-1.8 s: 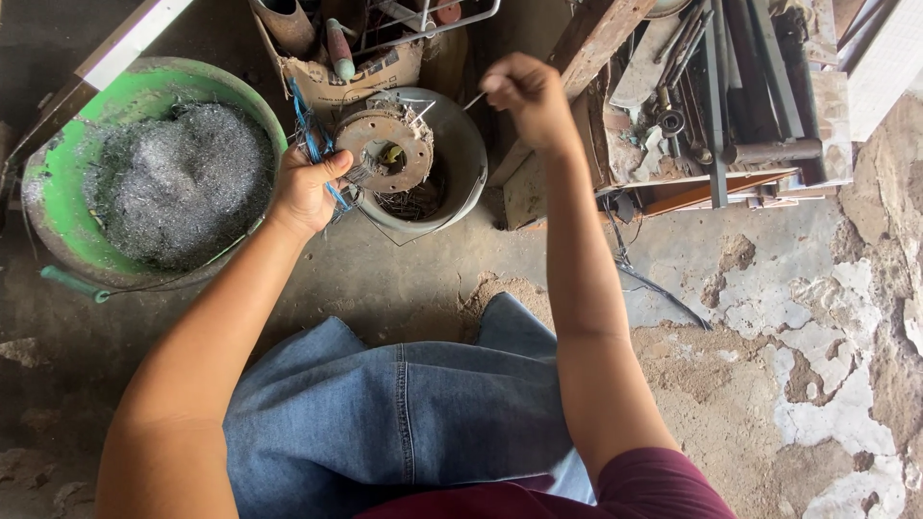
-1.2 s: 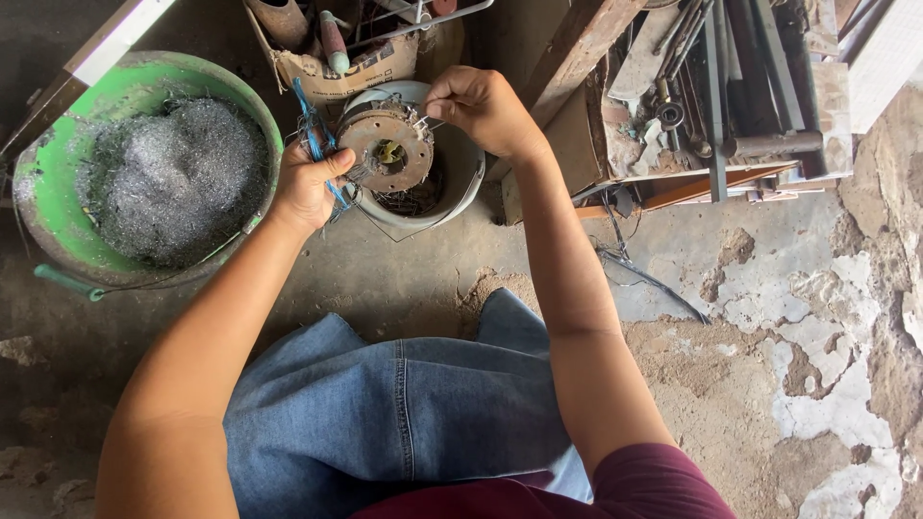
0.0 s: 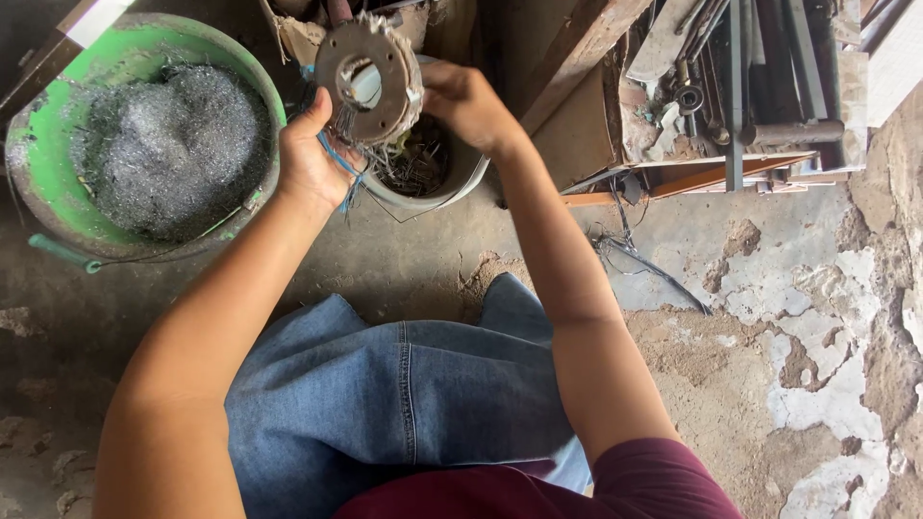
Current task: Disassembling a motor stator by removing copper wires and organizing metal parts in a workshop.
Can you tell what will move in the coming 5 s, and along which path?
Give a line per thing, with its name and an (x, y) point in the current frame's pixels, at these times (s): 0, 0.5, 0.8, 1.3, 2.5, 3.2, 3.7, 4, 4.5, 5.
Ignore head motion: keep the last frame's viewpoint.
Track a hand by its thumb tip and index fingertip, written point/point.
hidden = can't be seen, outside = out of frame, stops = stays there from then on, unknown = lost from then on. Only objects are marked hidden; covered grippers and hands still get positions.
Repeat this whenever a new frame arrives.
round metal motor stator: (369, 81) (361, 72) (363, 93) (372, 122) (388, 137) (383, 133) (357, 134) (348, 163) (336, 161) (337, 154)
blue plastic twine: (335, 153) (328, 149) (309, 141) (291, 132) (303, 130) (302, 127) (310, 181) (311, 229) (305, 231) (290, 164)
left hand: (324, 89)/(342, 94) (312, 80)/(329, 91) (319, 105)/(321, 100) (334, 129)/(324, 120) (350, 142)/(345, 120) (342, 131)/(337, 112) (306, 118)/(336, 114) (309, 124)/(347, 124) (294, 122)/(331, 127) (285, 115)/(318, 123)
right hand: (418, 95)/(408, 60) (374, 103)/(368, 89) (410, 74)/(392, 70) (435, 80)/(432, 66) (436, 92)/(423, 88) (421, 94)/(426, 85) (505, 41)/(494, 47) (438, 82)/(426, 84) (428, 99)/(402, 68) (385, 117)/(373, 108)

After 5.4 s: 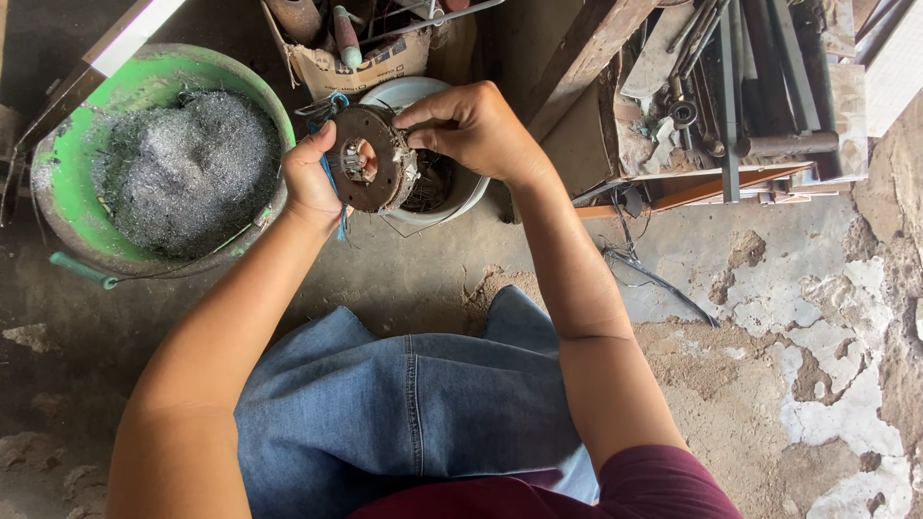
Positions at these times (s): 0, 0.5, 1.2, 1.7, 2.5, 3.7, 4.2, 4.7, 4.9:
round metal motor stator: (372, 157) (374, 148) (371, 143) (381, 148) (400, 141) (374, 128) (378, 133) (361, 133) (356, 132)
blue plastic twine: (329, 170) (330, 164) (332, 161) (341, 161) (367, 176) (345, 209) (344, 208) (334, 208) (333, 209)
left hand: (326, 121)/(358, 134) (327, 114)/(358, 127) (329, 106)/(356, 113) (340, 108)/(369, 120) (358, 114)/(386, 112) (368, 130)/(396, 142) (373, 136)/(400, 154) (360, 134)/(388, 150) (355, 134)/(383, 149)
right hand: (411, 139)/(400, 117) (414, 132)/(410, 114) (418, 99)/(416, 98) (437, 94)/(433, 73) (433, 122)/(440, 111) (413, 107)/(412, 68) (405, 77)/(408, 72) (451, 69)/(440, 59) (405, 113)/(393, 108)

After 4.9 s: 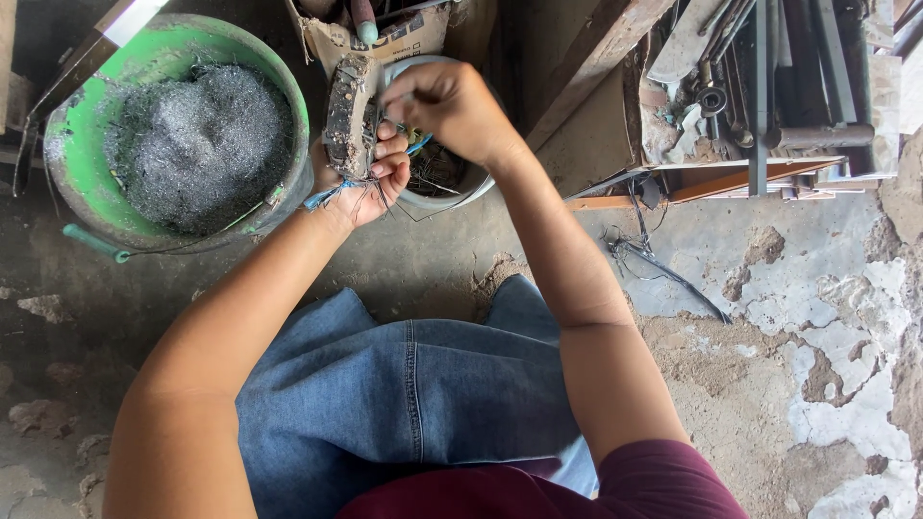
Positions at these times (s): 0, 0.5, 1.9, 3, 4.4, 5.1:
round metal motor stator: (352, 117) (358, 120) (447, 218) (564, 197) hidden hidden
blue plastic twine: (326, 195) (332, 197) (420, 151) (517, 176) hidden hidden
left hand: (350, 119)/(379, 136) (353, 120)/(378, 138) (460, 211)/(439, 190) (506, 228)/(497, 223) (591, 283)/(598, 275) (610, 398)/(632, 393)
right hand: (402, 99)/(391, 94) (379, 133)/(377, 132) (433, 137)/(440, 146) (563, 205)/(576, 208) (599, 266)/(598, 251) (610, 387)/(640, 383)

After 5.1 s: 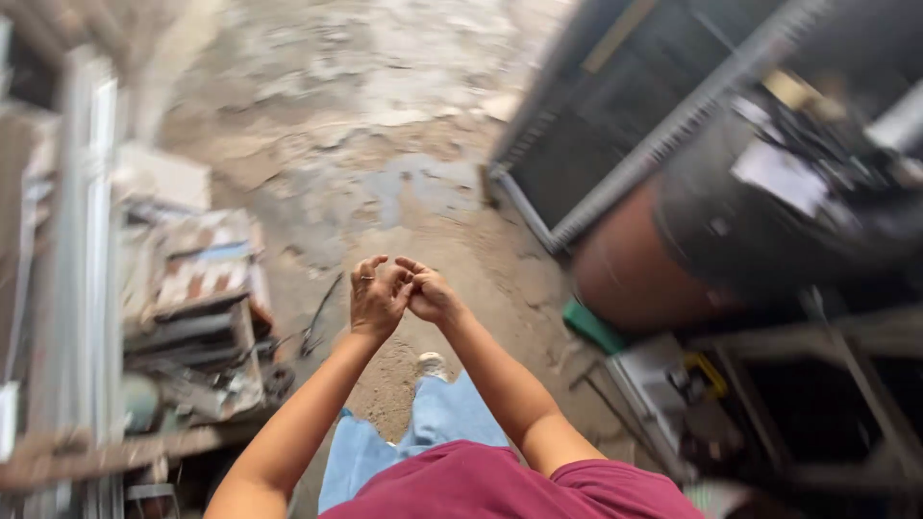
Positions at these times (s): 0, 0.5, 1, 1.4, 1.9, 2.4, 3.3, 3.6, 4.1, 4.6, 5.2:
left hand: (412, 287)/(405, 272) (480, 315)/(481, 310) (521, 331)/(522, 327) (528, 338)/(536, 336) (528, 362)/(532, 361) (541, 364)/(547, 362) (537, 319)/(548, 319) (531, 292)/(526, 289) (451, 251)/(438, 249) (339, 233)/(337, 207) (363, 170)/(364, 161)
right hand: (405, 280)/(397, 257) (484, 306)/(490, 283) (532, 324)/(548, 308) (556, 340)/(562, 327) (510, 378)/(525, 373) (537, 371)/(539, 359) (570, 364)/(562, 374) (523, 324)/(532, 310) (456, 256)/(453, 241) (354, 232)/(352, 207) (396, 162)/(393, 145)

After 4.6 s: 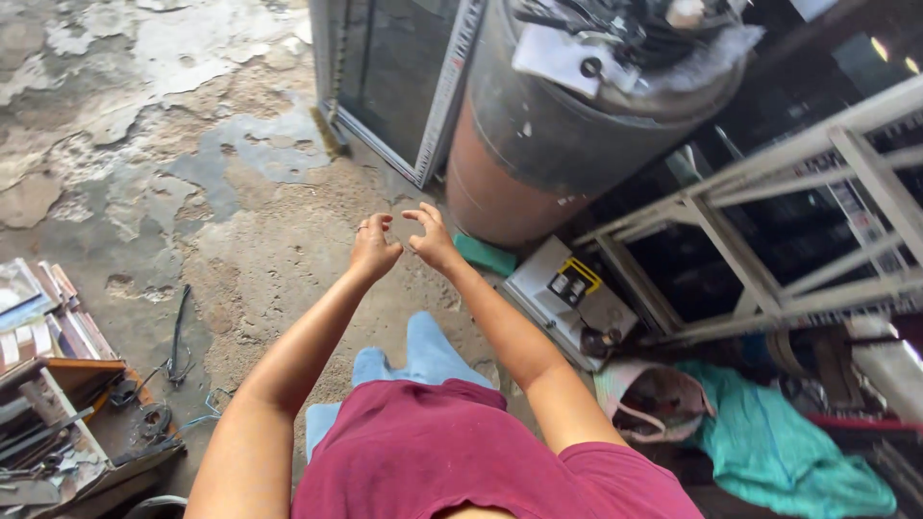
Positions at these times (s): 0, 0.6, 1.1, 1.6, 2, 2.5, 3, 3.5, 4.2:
broom with yellow handle: (339, 72) (339, 72) (339, 72) (488, 35) (505, 59) (565, 89) (557, 119) (452, 91) outside
left hand: (398, 245)/(387, 217) (402, 168)/(396, 157) (381, 88)/(380, 81) (394, 47)/(395, 44) (424, 42)/(426, 39) (410, 38)/(413, 40) (417, 43)/(421, 46) outside outside
right hand: (413, 239)/(403, 213) (428, 147)/(418, 127) (431, 43)/(437, 28) outside (499, 14)/(502, 20) (568, 44)/(565, 55) (554, 81)/(552, 87) (431, 45)/(434, 56) outside

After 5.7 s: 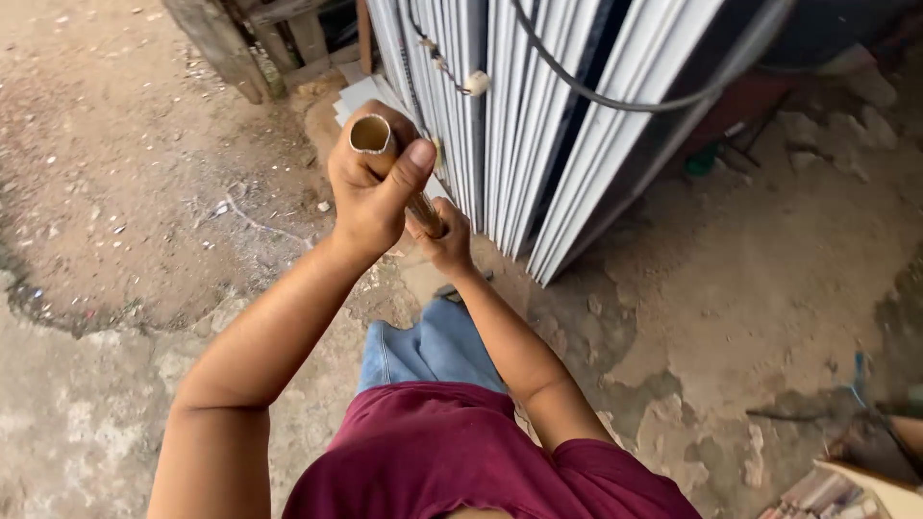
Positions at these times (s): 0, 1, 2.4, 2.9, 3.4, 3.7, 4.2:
broom with yellow handle: (423, 213) (617, 165) (739, 122) hidden hidden hidden hidden
left hand: (430, 156)/(411, 157) (603, 202)/(634, 168) (298, 127)/(304, 103) (209, 168)/(211, 148) (145, 137)/(116, 108) (153, 120)/(122, 90) (152, 111)/(118, 80)
right hand: (408, 219)/(431, 224) (610, 135)/(621, 143) unknown

